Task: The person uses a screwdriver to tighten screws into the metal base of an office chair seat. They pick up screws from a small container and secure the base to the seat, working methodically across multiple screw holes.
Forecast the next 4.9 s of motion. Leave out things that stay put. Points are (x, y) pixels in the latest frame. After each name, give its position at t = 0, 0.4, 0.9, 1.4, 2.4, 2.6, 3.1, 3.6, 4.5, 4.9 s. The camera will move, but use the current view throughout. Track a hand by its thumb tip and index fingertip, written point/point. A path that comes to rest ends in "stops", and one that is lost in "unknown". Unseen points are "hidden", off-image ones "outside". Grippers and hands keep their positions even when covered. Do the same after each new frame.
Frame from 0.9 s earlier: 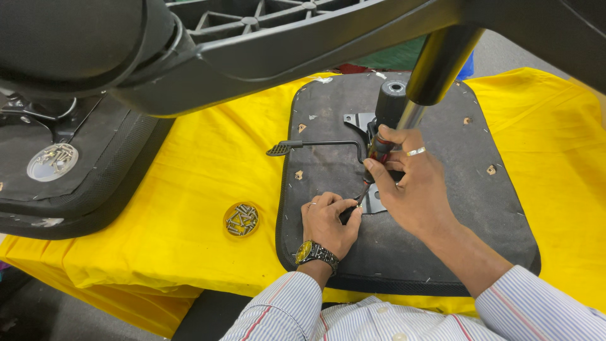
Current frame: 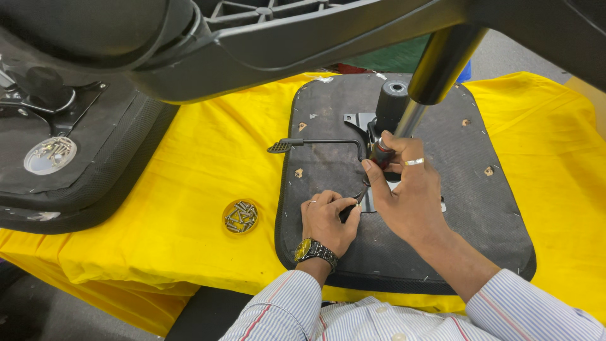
right hand: (366, 164)/(386, 137) (363, 161)/(379, 135) (370, 159)/(386, 126) (369, 165)/(386, 135) (372, 168)/(397, 140) (376, 170)/(401, 142) (372, 174)/(395, 146) (376, 170)/(401, 143) (369, 168)/(391, 141) (360, 166)/(379, 137)

